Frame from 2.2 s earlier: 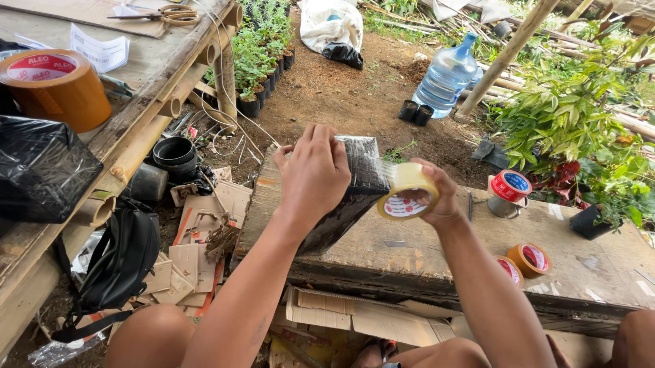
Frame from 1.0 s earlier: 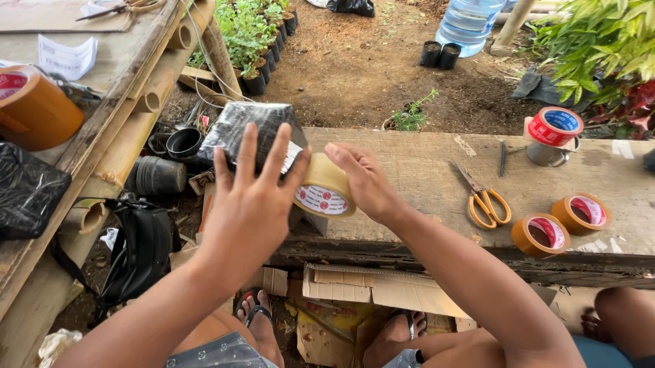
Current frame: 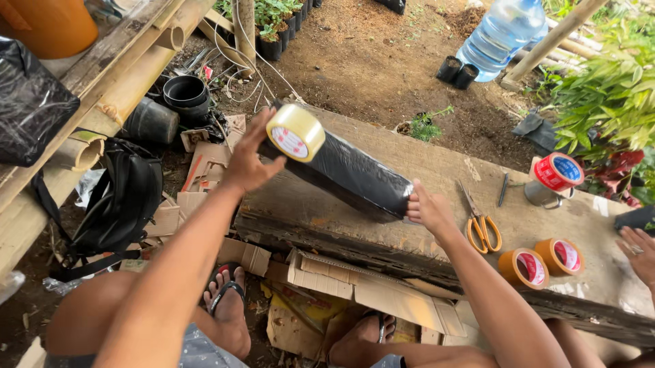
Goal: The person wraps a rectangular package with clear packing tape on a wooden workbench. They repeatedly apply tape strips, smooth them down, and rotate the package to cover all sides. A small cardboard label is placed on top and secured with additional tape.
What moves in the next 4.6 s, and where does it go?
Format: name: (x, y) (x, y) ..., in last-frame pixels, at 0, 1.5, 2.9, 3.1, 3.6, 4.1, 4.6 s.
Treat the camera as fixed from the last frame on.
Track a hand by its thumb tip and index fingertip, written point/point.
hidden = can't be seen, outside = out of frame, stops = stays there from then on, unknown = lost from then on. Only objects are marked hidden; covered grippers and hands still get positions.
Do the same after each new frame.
clear packing tape roll: (296, 132) (301, 150) (452, 216) (445, 217) (438, 222) (429, 227) (428, 226)
left hand: (284, 161)/(275, 112) (275, 137)/(272, 139) (280, 137)/(274, 139) (280, 137)/(273, 138) (279, 139)/(272, 141) (270, 141)/(244, 124) (420, 236)/(410, 184)
right hand: (418, 181)/(408, 199) (313, 144)/(307, 150) (457, 203)/(458, 216) (449, 207)/(452, 219) (445, 211)/(447, 221) stops

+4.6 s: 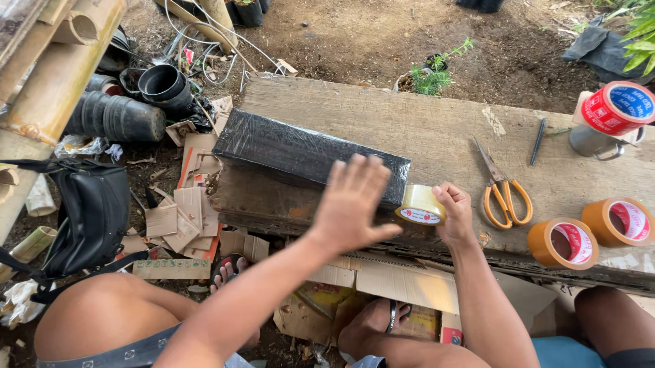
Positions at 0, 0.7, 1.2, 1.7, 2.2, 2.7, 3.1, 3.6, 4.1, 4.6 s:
black plastic-wrapped rectangular package: (310, 158) (308, 151) (327, 181) (305, 153) (307, 154) (289, 141) (298, 127) (311, 125) (318, 149) (331, 151)
clear packing tape roll: (422, 205) (431, 193) (335, 61) (390, 127) (392, 177) (362, 167) (335, 177) (235, 73) (246, 124) (244, 121)
left hand: (399, 227)/(385, 164) (394, 214)/(419, 179) (365, 174)/(204, 19) (352, 150)/(255, 37) (348, 148)/(263, 41) (296, 158)/(336, 118) (275, 181)/(315, 120) (204, 125)/(192, 50) (235, 160)/(221, 117) (246, 149)/(219, 112)
right hand: (437, 189)/(440, 200) (459, 168)/(445, 170) outside/(341, 13) (415, 27)/(391, 79) (424, 133)/(404, 149) (413, 110)/(376, 130) (382, 178)/(366, 193) (410, 130)/(397, 148) (396, 132)/(410, 150) (253, 134)/(264, 93)

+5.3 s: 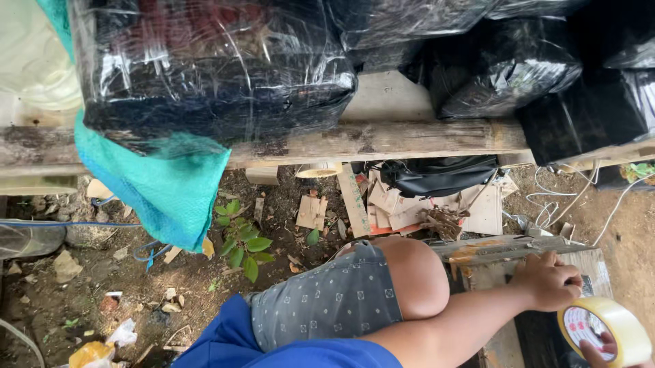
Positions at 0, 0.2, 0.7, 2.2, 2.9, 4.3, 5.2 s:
black plastic-wrapped rectangular package: (548, 332) (547, 323) outside outside outside outside outside
clear packing tape roll: (604, 332) (605, 325) (600, 344) outside outside outside outside
left hand: (579, 292)/(582, 284) (578, 287)/(576, 280) (579, 298)/(598, 289) (570, 295)/(555, 285) (558, 307)/(582, 286) outside outside
right hand: (574, 316)/(600, 325) (569, 314)/(593, 315) outside/(609, 358) outside outside outside outside

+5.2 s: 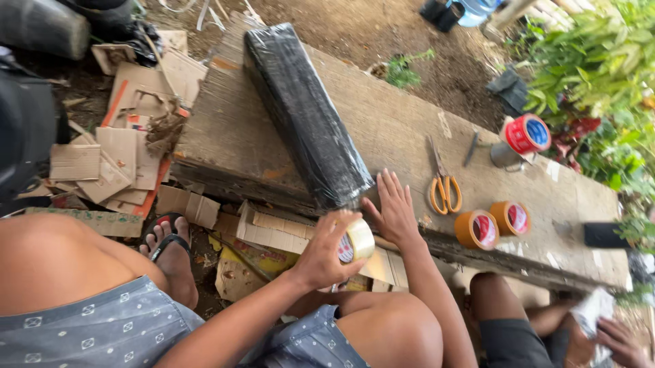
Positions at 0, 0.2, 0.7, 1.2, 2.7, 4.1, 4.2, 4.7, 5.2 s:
black plastic-wrapped rectangular package: (307, 114) (307, 114) (307, 114) (307, 114) (339, 144) (357, 162) (352, 163) (335, 219) (329, 163)
clear packing tape roll: (354, 241) (354, 238) (352, 235) (349, 238) (307, 289) (279, 289) (273, 271) (284, 296) (241, 332)
left hand: (361, 262)/(356, 218) (362, 258)/(358, 218) (365, 256)/(348, 218) (361, 257)/(354, 212) (323, 291)/(325, 252) (296, 293)/(304, 256) (292, 275)/(302, 216) (278, 289)/(313, 213) outside/(280, 248)
right hand: (364, 201)/(382, 173) (373, 219)/(380, 192) (377, 226)/(373, 207) (375, 200)/(384, 169) (342, 137)/(353, 93) (350, 183)/(407, 125) (352, 196)/(404, 127) (350, 234)/(349, 163) (350, 150)/(366, 147)

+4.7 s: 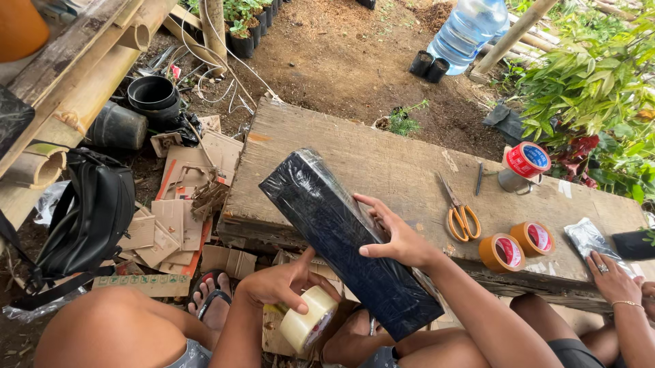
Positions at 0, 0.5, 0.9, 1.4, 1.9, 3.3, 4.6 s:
black plastic-wrapped rectangular package: (348, 243) (340, 200) (306, 166) (301, 178) (307, 179) (313, 181) (315, 176)
clear packing tape roll: (309, 319) (273, 334) (294, 328) (255, 271) (263, 262) (369, 220) (367, 209)
left hand: (303, 308)/(330, 243) (209, 363)/(301, 266) (252, 360)/(316, 282) (247, 255)/(206, 211) (271, 246)/(215, 202) (356, 151)/(352, 150) (335, 168)/(362, 140)
right hand: (362, 254)/(355, 196) (356, 185)/(372, 183) (321, 162)/(335, 177) (362, 150)/(396, 143) (375, 163)/(376, 177) (372, 210)/(363, 216) (369, 204)/(364, 208)

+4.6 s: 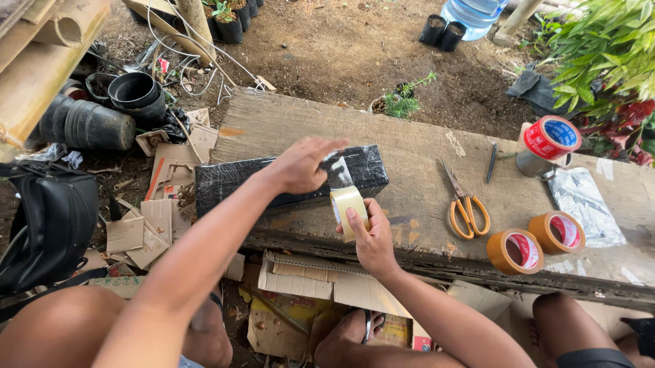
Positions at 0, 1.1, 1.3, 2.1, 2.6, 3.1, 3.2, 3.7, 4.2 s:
black plastic-wrapped rectangular package: (292, 178) (295, 182) (296, 182) (299, 176) (294, 178) (294, 171) (293, 173) (291, 175) (301, 192)
clear packing tape roll: (349, 213) (344, 223) (342, 227) (340, 223) (346, 160) (348, 196) (346, 206) (342, 214) (355, 179)
left hand: (315, 166)/(344, 133) (325, 203)/(338, 168) (320, 205)/(342, 182) (305, 208)/(332, 159) (321, 196)/(320, 141) (317, 198)/(315, 151) (319, 197)/(315, 150) (324, 201)/(356, 164) (324, 188)/(332, 154)
right hand: (350, 209)/(347, 211) (347, 226)/(341, 228) (345, 229)/(337, 226) (345, 233)/(341, 230) (354, 169)/(346, 165) (363, 197)/(358, 200) (361, 204)/(356, 207) (352, 219)/(348, 221) (354, 193)/(354, 177)

